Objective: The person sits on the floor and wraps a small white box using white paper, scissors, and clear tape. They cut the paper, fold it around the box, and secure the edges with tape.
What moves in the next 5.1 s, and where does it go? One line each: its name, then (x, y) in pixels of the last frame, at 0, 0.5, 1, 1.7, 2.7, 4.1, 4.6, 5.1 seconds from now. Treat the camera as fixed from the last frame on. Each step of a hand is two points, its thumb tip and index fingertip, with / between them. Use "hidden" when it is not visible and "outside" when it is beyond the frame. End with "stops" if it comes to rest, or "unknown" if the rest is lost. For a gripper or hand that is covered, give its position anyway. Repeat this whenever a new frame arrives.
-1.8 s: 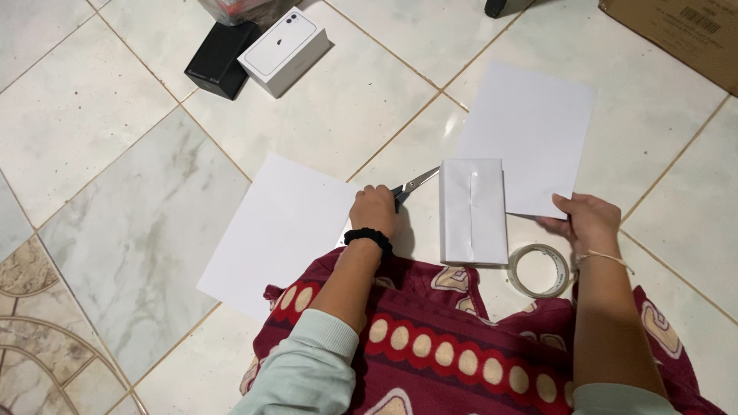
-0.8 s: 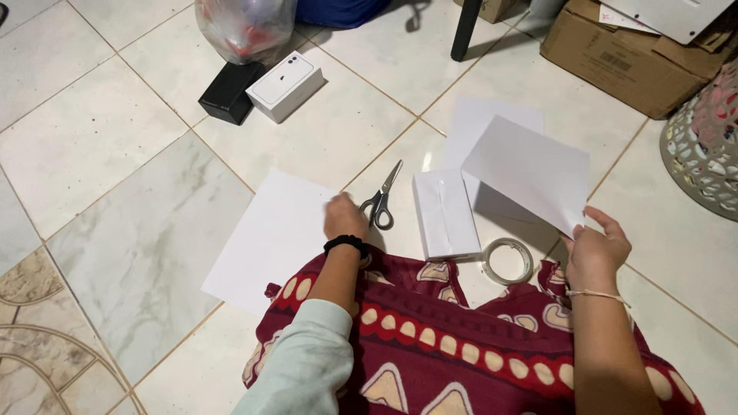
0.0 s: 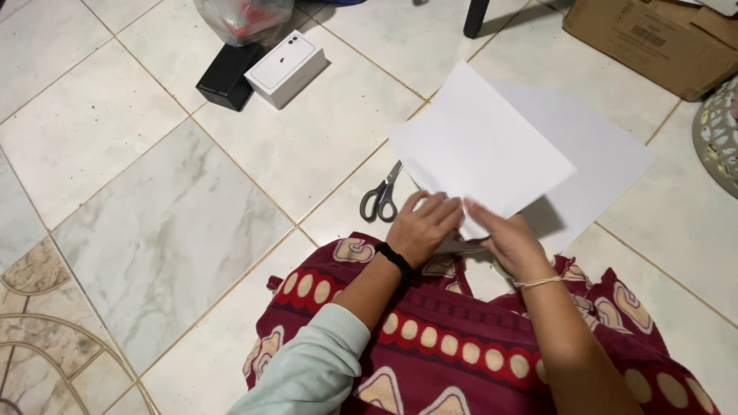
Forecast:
dark-handled scissors: (385, 190) (370, 194) (376, 170) (399, 174) (408, 177) (386, 153) (350, 162) (421, 196)
white paper sheet: (482, 148) (529, 121) (577, 96) (465, 115) (553, 80) (486, 114) (527, 81) (555, 103)
left hand: (445, 219)/(454, 208) (371, 215)/(363, 211) (380, 190)/(380, 190) (420, 204)/(409, 196) (422, 203)/(405, 203) (426, 162)/(412, 164) (374, 148)/(379, 155) (424, 225)/(416, 227)
right hand: (469, 199)/(464, 203) (522, 192)/(529, 193) (542, 184)/(552, 173) (508, 180)/(535, 156) (538, 187)/(544, 139) (483, 182)/(493, 136) (502, 180)/(514, 130) (556, 181)/(575, 132)

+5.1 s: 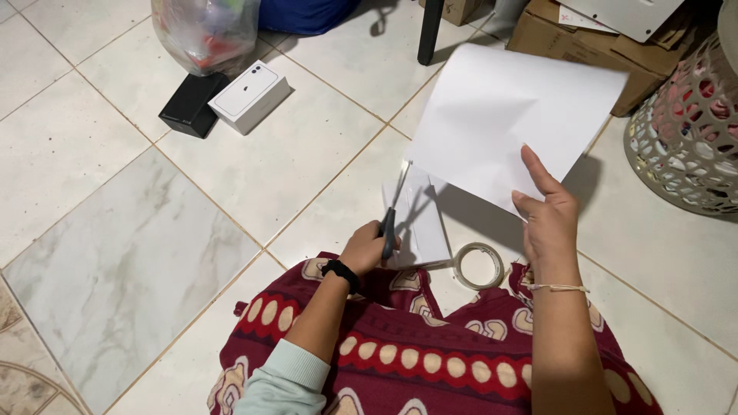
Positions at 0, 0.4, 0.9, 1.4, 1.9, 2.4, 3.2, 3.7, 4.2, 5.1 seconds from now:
dark-handled scissors: (392, 212) (401, 207) (401, 206) (400, 204) (401, 203) (399, 203) (398, 201) (397, 199) (403, 207) (424, 232)
white paper sheet: (507, 124) (496, 119) (489, 131) (489, 124) (485, 127) (476, 138) (471, 135) (468, 132) (479, 178) (467, 220)
left hand: (396, 240)/(389, 242) (404, 238)/(397, 242) (404, 235)/(396, 241) (409, 233)/(396, 243) (411, 230)/(398, 243) (413, 229)/(399, 242) (415, 226)/(399, 240) (414, 225)/(399, 239) (403, 231)/(383, 234) (391, 237)/(396, 227)
right hand: (511, 195)/(524, 150) (496, 193)/(505, 157) (497, 193)/(507, 155) (498, 191)/(507, 154) (493, 194)/(499, 158) (487, 196)/(494, 159) (478, 199)/(483, 163) (476, 203)/(476, 169) (491, 215)/(495, 200) (490, 242)/(444, 219)

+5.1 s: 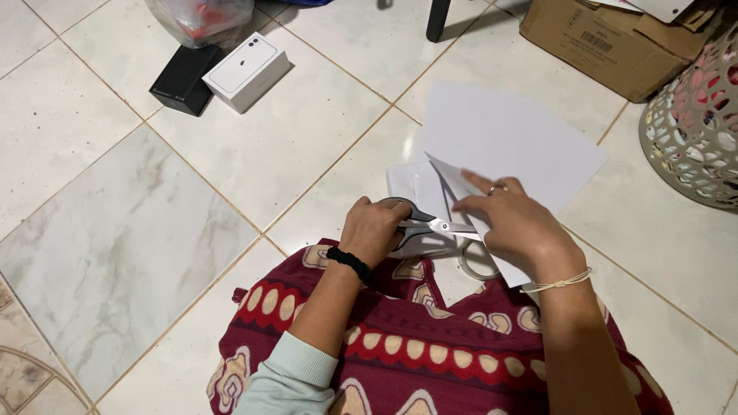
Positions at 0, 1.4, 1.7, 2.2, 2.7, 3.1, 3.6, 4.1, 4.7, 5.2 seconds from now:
dark-handled scissors: (431, 225) (434, 204) (435, 208) (443, 207) (438, 207) (437, 207) (439, 206) (345, 198) (328, 201) (328, 201)
small box wrapped in white paper: (419, 202) (419, 202) (419, 202) (419, 202) (419, 202) (419, 202) (419, 202) (419, 202) (437, 225) (433, 219)
white paper sheet: (479, 213) (477, 226) (471, 251) (467, 247) (466, 248) (467, 248) (472, 245) (500, 239) (510, 262) (541, 260)
small white paper rectangle: hidden (512, 130) (508, 136) (487, 147) (481, 155) (480, 154) (476, 155) (563, 187) (540, 181) (514, 207)
left hand: (397, 229)/(402, 219) (425, 230)/(406, 224) (414, 237)/(406, 227) (417, 232)/(408, 226) (402, 223)/(399, 225) (402, 226)/(398, 226) (415, 233)/(402, 230) (333, 220)/(325, 217) (416, 277)/(446, 225) (409, 261)/(403, 189)
right hand: (502, 237)/(454, 211) (512, 170)/(536, 107) (507, 182)/(490, 150) (489, 209)/(475, 166) (483, 213)/(468, 167) (480, 214)/(466, 166) (477, 213)/(461, 168) (560, 220)/(553, 190) (522, 205)/(523, 193) (479, 230)/(486, 224)

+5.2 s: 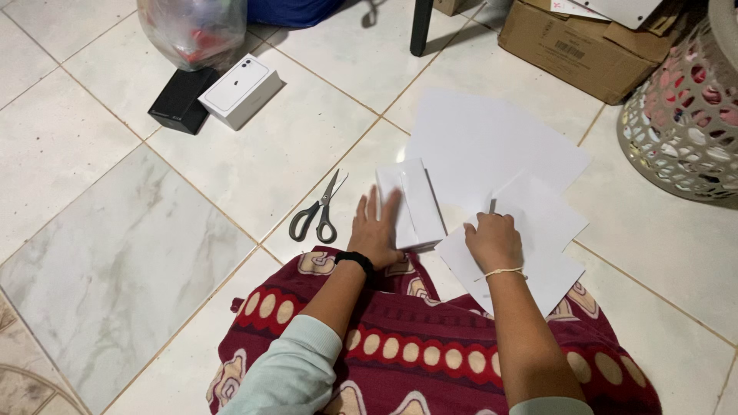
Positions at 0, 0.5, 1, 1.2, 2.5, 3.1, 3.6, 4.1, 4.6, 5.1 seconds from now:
small box wrapped in white paper: (413, 205) (412, 183) (424, 204) (425, 207) (422, 215) (423, 217) (423, 219) (424, 223) (437, 224) (437, 224)
white paper sheet: (517, 242) (503, 236) (503, 236) (503, 236) (503, 236) (503, 236) (503, 236) (503, 236) (512, 229) (527, 172)
small white paper rectangle: (498, 203) (458, 202) (469, 177) (472, 187) (426, 199) (427, 200) (427, 201) (427, 206) (436, 214) (436, 214)
left hand: (403, 259)/(393, 191) (402, 228)/(395, 195) (410, 210)/(396, 177) (418, 225)/(396, 174) (423, 226)/(411, 178) (421, 226)/(410, 180) (422, 226)/(412, 184) (421, 230)/(408, 178) (383, 198)/(356, 170) (368, 203)/(350, 187)
right hand: (468, 226)/(474, 221) (440, 231)/(439, 205) (462, 206)/(458, 194) (476, 203)/(471, 194) (453, 231)/(458, 187) (450, 222)/(449, 191) (453, 226)/(452, 191) (467, 210)/(478, 169) (473, 279)/(486, 231) (501, 222)/(517, 187)

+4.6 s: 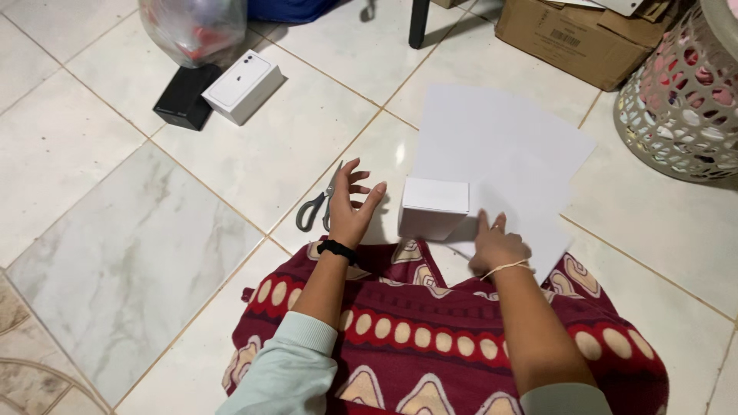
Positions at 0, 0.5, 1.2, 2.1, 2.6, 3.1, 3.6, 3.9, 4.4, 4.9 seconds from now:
roll of clear tape: hidden (476, 240) (537, 187) (530, 169) (558, 184) (544, 180) (542, 179) (535, 178) (525, 174) (525, 174)
white paper sheet: (511, 213) (525, 156) (526, 112) stops
left hand: (383, 186)/(356, 159) (368, 192)/(350, 177) (360, 188)/(340, 173) (516, 196)/(526, 182) (519, 194)/(530, 198) (510, 195)/(522, 191) (510, 195)/(516, 196) (502, 190)/(510, 188) (484, 187)/(492, 189) (498, 191)/(500, 197)
right hand: (473, 266)/(486, 219) (501, 209)/(516, 173) (556, 188)/(568, 189) (560, 177)/(540, 175) (560, 180)/(551, 148) (550, 170)/(551, 138) (567, 169)/(562, 135) (554, 171)/(556, 136) (559, 171)/(547, 145) (554, 171)/(549, 141)

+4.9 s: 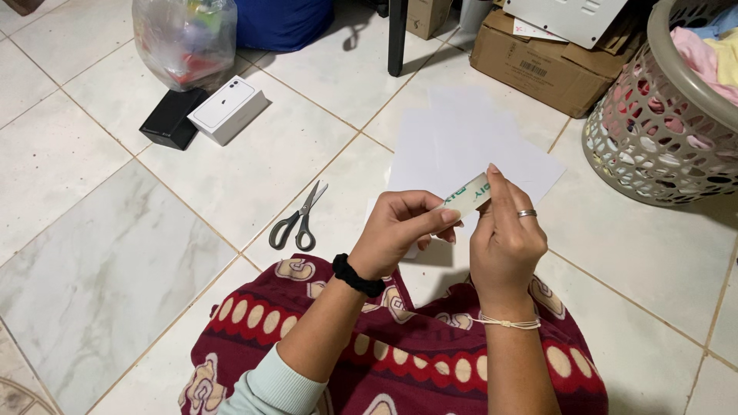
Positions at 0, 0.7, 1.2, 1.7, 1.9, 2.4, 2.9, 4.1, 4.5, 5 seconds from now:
roll of clear tape: (467, 197) (468, 198) (479, 197) (475, 192) (468, 195) (443, 199) (453, 204) (461, 208) (462, 207) (445, 198)
left hand: (448, 213)/(452, 218) (447, 207)/(463, 211) (459, 209)/(479, 203) (457, 203)/(474, 206) (451, 207)/(464, 222) (436, 207)/(446, 213) (433, 219)/(442, 230) (438, 222)/(467, 200) (441, 220)/(465, 216) (427, 200)/(442, 204)
right hand: (499, 195)/(491, 167) (495, 192)/(488, 174) (485, 190)/(477, 201) (484, 189)/(473, 195) (486, 188)/(479, 183) (462, 193)/(456, 177) (474, 192)/(465, 174) (476, 203)/(465, 185) (473, 196)/(468, 189) (466, 191)/(461, 176)

